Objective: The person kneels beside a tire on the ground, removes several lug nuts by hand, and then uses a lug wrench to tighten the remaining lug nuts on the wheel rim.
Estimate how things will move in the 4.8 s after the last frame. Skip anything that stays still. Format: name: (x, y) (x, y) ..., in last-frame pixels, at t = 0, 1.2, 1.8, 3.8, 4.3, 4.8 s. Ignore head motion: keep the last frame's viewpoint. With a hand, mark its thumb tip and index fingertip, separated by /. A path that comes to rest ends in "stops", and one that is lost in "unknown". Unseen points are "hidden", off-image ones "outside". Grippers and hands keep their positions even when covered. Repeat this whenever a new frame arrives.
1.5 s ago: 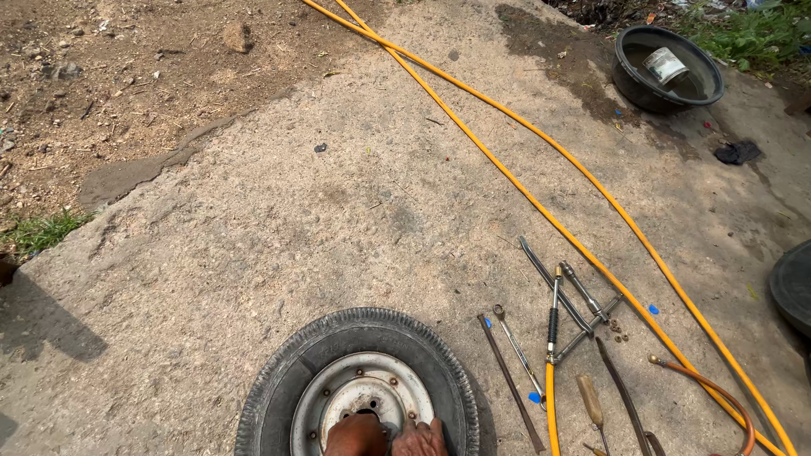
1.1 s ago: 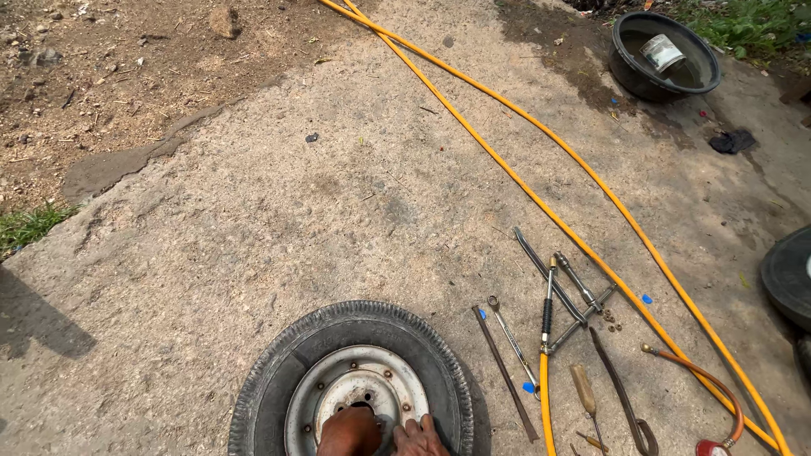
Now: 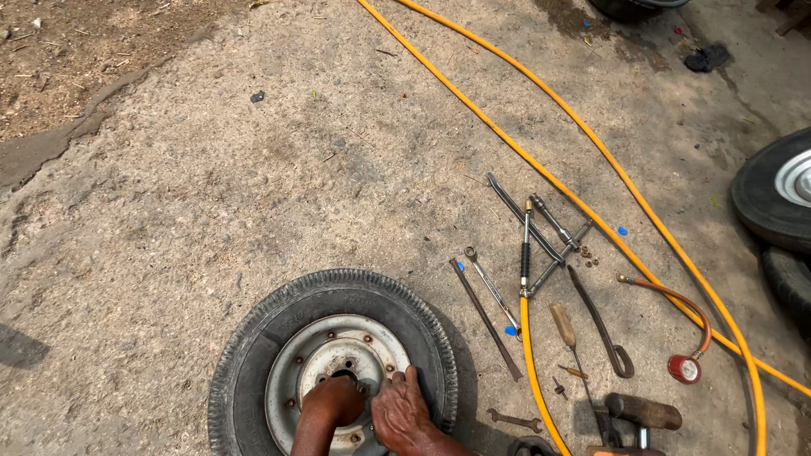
left hand: (355, 398)/(353, 400) (346, 412)/(337, 412) (343, 412)/(337, 413) (344, 414)/(333, 417) unknown
right hand: (367, 401)/(378, 394) (363, 413)/(362, 395) (368, 418)/(373, 413) (361, 424)/(371, 419) (369, 405)/(375, 400) (371, 412)/(374, 404)

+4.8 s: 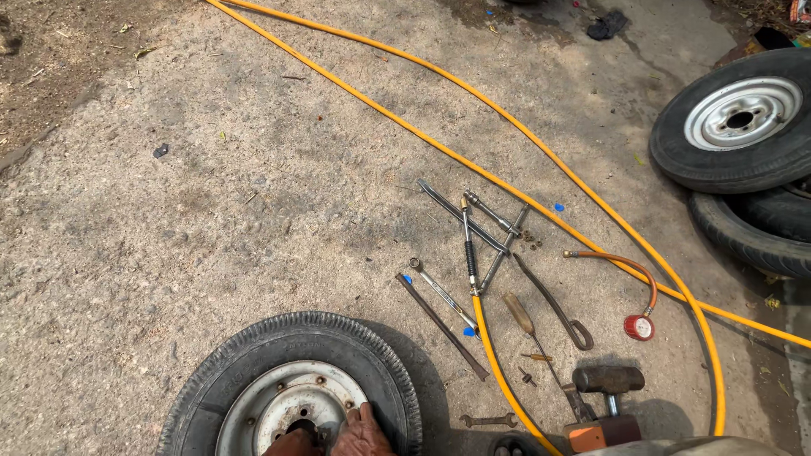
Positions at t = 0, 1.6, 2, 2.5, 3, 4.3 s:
right hand: (349, 446)/(351, 437) (466, 234)/(461, 226) (300, 381)/(293, 370) (291, 389)/(292, 376) (292, 389)/(295, 376) (290, 399)/(300, 387)

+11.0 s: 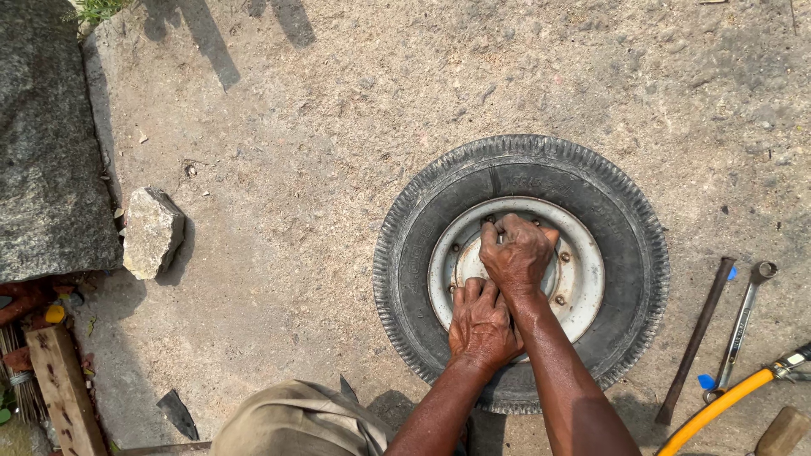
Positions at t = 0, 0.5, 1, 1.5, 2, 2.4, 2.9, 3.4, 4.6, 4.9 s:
left hand: (538, 320)/(510, 294) (533, 319)/(510, 293) (518, 315)/(498, 293) (461, 295)/(455, 275) (424, 283)/(418, 263) (433, 285)/(424, 267) (434, 285)/(426, 266) (438, 286)/(429, 268) (451, 285)/(441, 266) (459, 274)/(450, 260)
right hand: (489, 227)/(500, 227) (488, 227)/(500, 222) (476, 220)/(486, 224) outside outside outside outside outside outside/(809, 409) outside

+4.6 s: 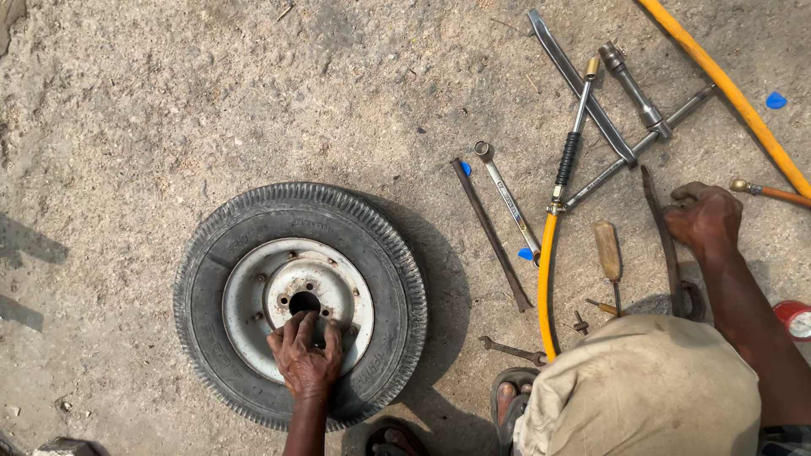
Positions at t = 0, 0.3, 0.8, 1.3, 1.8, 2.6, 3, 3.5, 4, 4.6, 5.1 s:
bunch of rusty lug nuts: hidden hidden (487, 233) (356, 321) (363, 311) hidden hidden hidden hidden hidden hidden
single rusty lug nut: hidden hidden hidden hidden (365, 318) (428, 234) (401, 223) hidden hidden hidden hidden
left hand: (330, 324)/(315, 315) (318, 316)/(311, 309) (339, 277)/(403, 260) (275, 307)/(373, 259) (284, 303)/(373, 252) (165, 308)/(175, 274) (167, 271)/(176, 244) (150, 272)/(156, 245) (149, 269)/(158, 242) (188, 236)/(193, 215) (184, 241)/(202, 220)
right hand: (668, 195)/(666, 191) (678, 186)/(675, 181) (494, 244)/(488, 229) (401, 256)/(387, 244) (381, 325)/(355, 311) (426, 233)/(420, 228) (408, 228)/(400, 221) (395, 214)/(391, 209) (392, 214)/(390, 205) (397, 213)/(392, 206) (401, 208)/(381, 200)

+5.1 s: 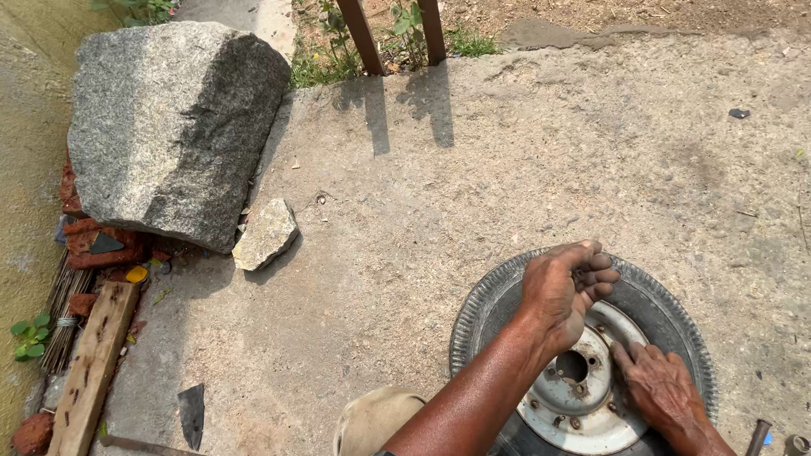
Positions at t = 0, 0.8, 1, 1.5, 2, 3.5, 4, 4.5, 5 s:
bunch of rusty lug nuts: hidden (588, 280) (589, 280) (596, 285) (605, 294) stops
left hand: (585, 248)/(598, 248) (581, 237)/(612, 255) (581, 239)/(617, 254) (547, 235)/(624, 252) (554, 236)/(635, 258) (566, 239)/(641, 265) (568, 241)/(640, 266) stops
right hand: (634, 378)/(617, 352) (624, 376)/(618, 361) (619, 390)/(615, 353) (620, 381)/(609, 361) (618, 379)/(608, 352) (617, 378)/(614, 358) (617, 381)/(615, 368) stops

